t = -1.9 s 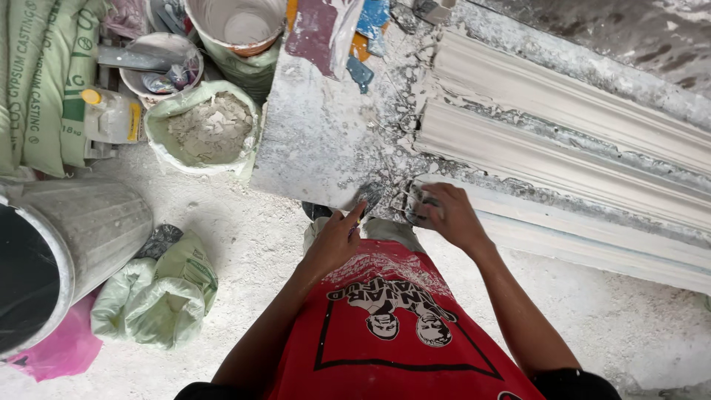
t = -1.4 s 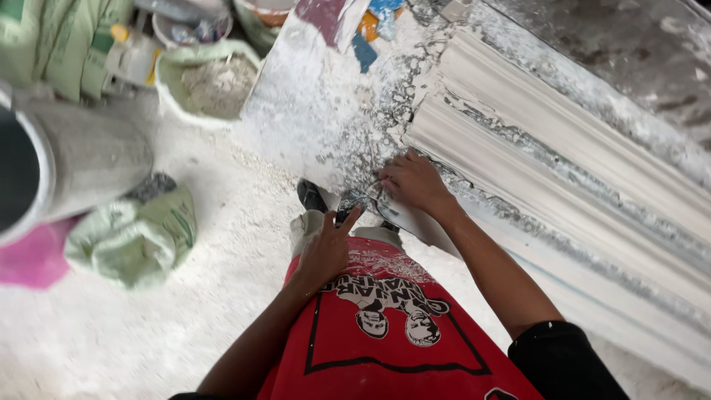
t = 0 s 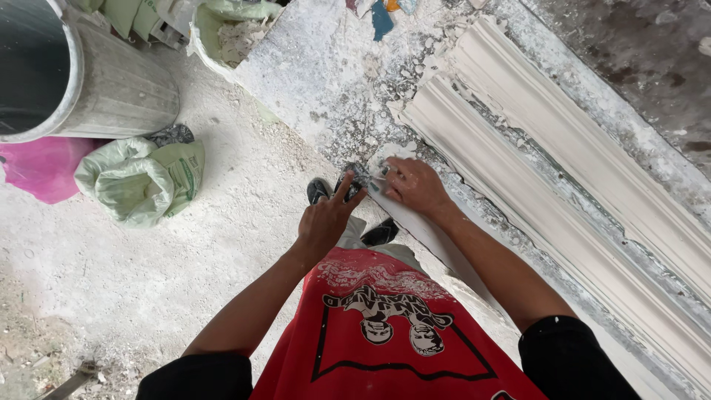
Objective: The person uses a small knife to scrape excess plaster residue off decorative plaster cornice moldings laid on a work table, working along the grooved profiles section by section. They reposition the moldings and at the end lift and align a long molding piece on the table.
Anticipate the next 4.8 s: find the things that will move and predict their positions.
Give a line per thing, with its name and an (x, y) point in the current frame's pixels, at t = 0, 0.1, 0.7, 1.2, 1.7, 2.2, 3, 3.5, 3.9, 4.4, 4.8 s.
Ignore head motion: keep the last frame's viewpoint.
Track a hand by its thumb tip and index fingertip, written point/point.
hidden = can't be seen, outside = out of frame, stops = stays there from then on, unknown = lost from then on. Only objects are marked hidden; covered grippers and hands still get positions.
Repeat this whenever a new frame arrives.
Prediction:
putty knife with purple and yellow handle: (348, 184) (348, 184) (346, 186) (352, 182) (355, 175) (361, 169) stops
left hand: (336, 210)/(364, 191) (333, 209)/(362, 190) (332, 207)/(363, 190) (335, 200)/(365, 187) (342, 193)/(369, 178) (342, 189)/(372, 174) (339, 185)/(373, 172) (346, 183)/(375, 169) (343, 182)/(375, 168) (345, 185)/(377, 169) (349, 188)/(380, 173)
right hand: (382, 187)/(387, 175) (377, 188)/(382, 177) (389, 201)/(389, 191) (392, 198)/(395, 193) stops

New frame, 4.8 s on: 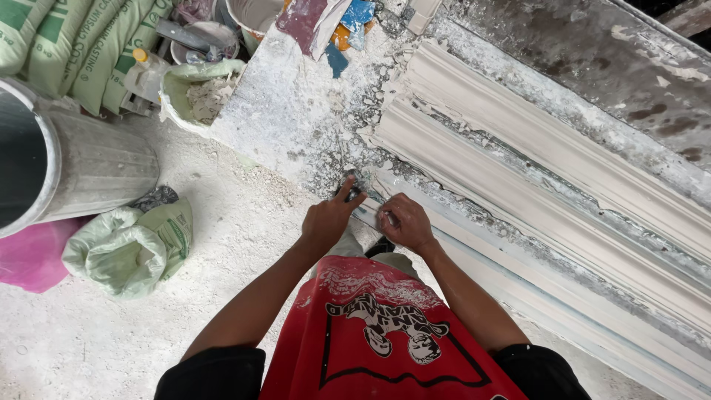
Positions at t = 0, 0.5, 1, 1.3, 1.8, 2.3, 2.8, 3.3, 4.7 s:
putty knife with purple and yellow handle: (348, 191) (346, 189) (325, 143) (313, 125) (317, 121) stops
white cloth: hidden hidden hidden hidden outside outside outside (633, 23) (608, 124)
left hand: (338, 215)/(364, 194) (338, 208)/(363, 187) (325, 163)/(340, 138) (348, 124)/(346, 95) outside outside outside (566, 183)/(623, 143) (710, 95)/outside
right hand: (379, 214)/(382, 211) (380, 214)/(383, 212) (414, 197)/(417, 187) (490, 115)/(521, 86) outside outside outside (570, 89)/(561, 74) outside

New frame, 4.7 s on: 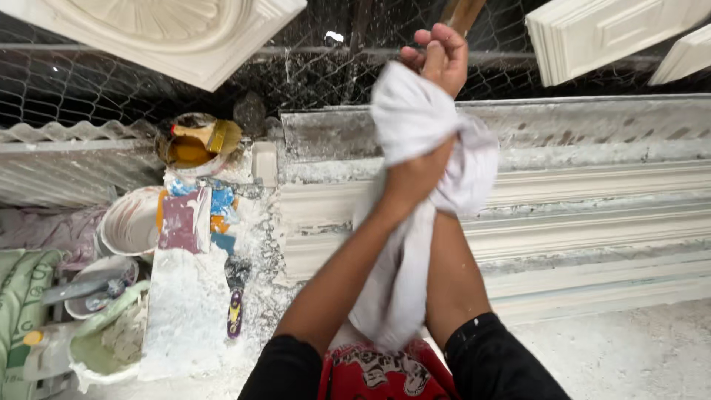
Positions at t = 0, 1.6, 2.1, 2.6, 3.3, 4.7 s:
putty knife with purple and yellow handle: (235, 296) (235, 296) hidden hidden (250, 304) (300, 260)
white cloth: (422, 183) (381, 159) hidden hidden hidden hidden
left hand: (453, 144)/(453, 127) (366, 165)/(344, 137) unknown
right hand: (425, 57)/(429, 41) (390, 162)/(374, 136) (400, 211)/(393, 186) (402, 257)/(396, 244) (297, 276)/(299, 266) (320, 249)/(319, 243)

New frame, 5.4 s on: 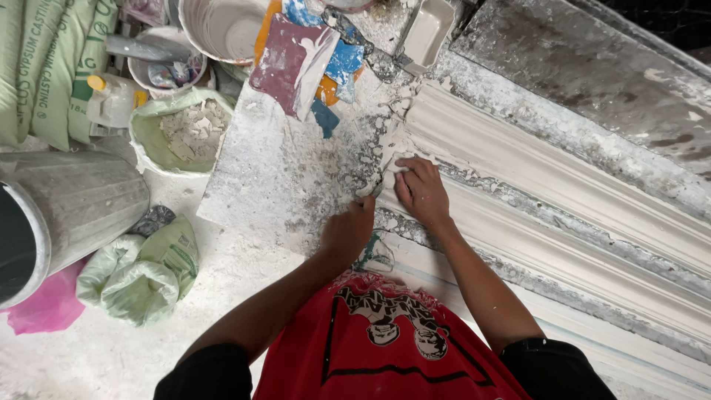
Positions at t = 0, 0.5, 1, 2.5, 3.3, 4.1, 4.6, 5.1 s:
putty knife with purple and yellow handle: (372, 196) (380, 182) (376, 185) (378, 187) (386, 167) (375, 155) (395, 143) (402, 122)
left hand: (362, 219)/(359, 204) (368, 195)/(366, 189) (365, 203)/(364, 194) (366, 204)/(365, 194) (380, 177)/(378, 174) (372, 172)/(370, 160) (385, 161)/(381, 152) (397, 139)/(395, 135)
right hand: (397, 177)/(404, 182) (397, 175)/(404, 180) (397, 166)/(400, 164) (398, 187)/(402, 196) (428, 119)/(423, 117) (392, 116)/(396, 124) (422, 107)/(429, 110) (429, 106)/(431, 103)

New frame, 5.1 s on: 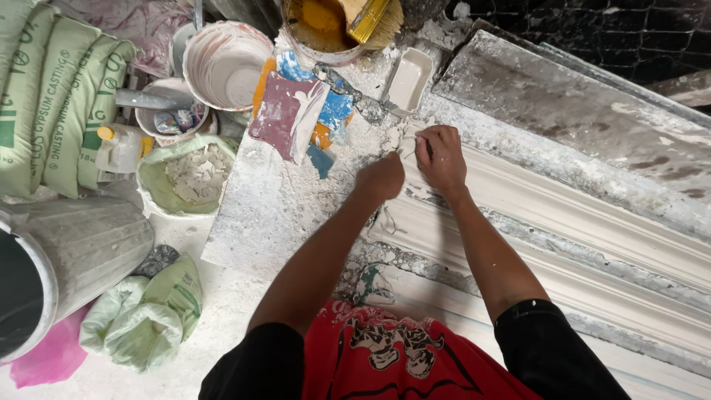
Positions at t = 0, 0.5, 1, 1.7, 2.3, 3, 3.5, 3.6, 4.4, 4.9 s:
putty knife with purple and yellow handle: (394, 156) (391, 170) (384, 161) hidden hidden (287, 214) (304, 215) (285, 207) (263, 172) (442, 252)
left hand: (391, 171)/(389, 167) (386, 188)/(382, 183) (380, 174)/(379, 169) (390, 144)/(386, 139) (403, 143)/(396, 131) (283, 210)/(262, 194) (290, 204)/(297, 197) (279, 203)/(266, 186) (271, 174)/(265, 165) (443, 285)/(437, 256)
right hand: (419, 139)/(420, 136) (413, 146)/(421, 152) (415, 150)/(422, 158) (415, 153)/(421, 165) (411, 157)/(412, 161) (436, 139)/(441, 149) (441, 149)/(450, 138) (435, 167)/(444, 155) (417, 243)/(415, 234) (445, 283)/(451, 251)

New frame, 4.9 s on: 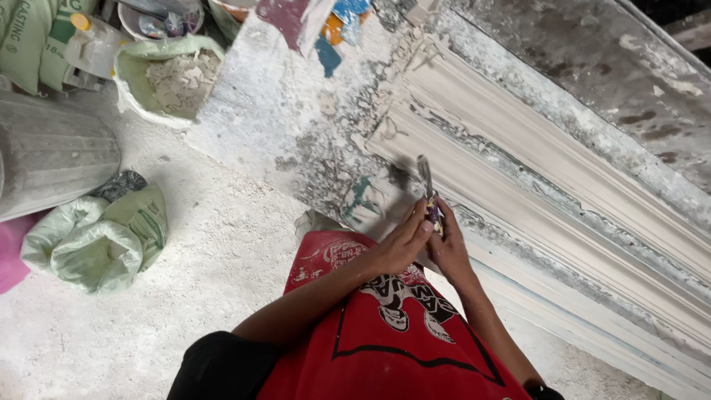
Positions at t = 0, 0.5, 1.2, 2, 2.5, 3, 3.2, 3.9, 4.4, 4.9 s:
putty knife with purple and yellow handle: (429, 196) (452, 209) (447, 181) (410, 148) (385, 127) (370, 144) (268, 99) (340, 97) (419, 152) (459, 174)
left hand: (427, 224)/(423, 201) (342, 208)/(336, 180) (425, 186)/(430, 162) (377, 166)/(383, 140) (363, 136)/(364, 117) (371, 148)/(381, 144) (271, 95)/(248, 82) (339, 116)/(324, 90) (398, 144)/(413, 147) (445, 164)/(451, 165)
right hand: (427, 227)/(437, 197) (459, 231)/(462, 211) (449, 201)/(452, 174) (419, 160)/(413, 146) (396, 137)/(391, 127) (413, 197)/(407, 174) (410, 203)/(401, 188) (432, 203)/(429, 198) (482, 242)/(500, 238) (464, 244)/(484, 238)

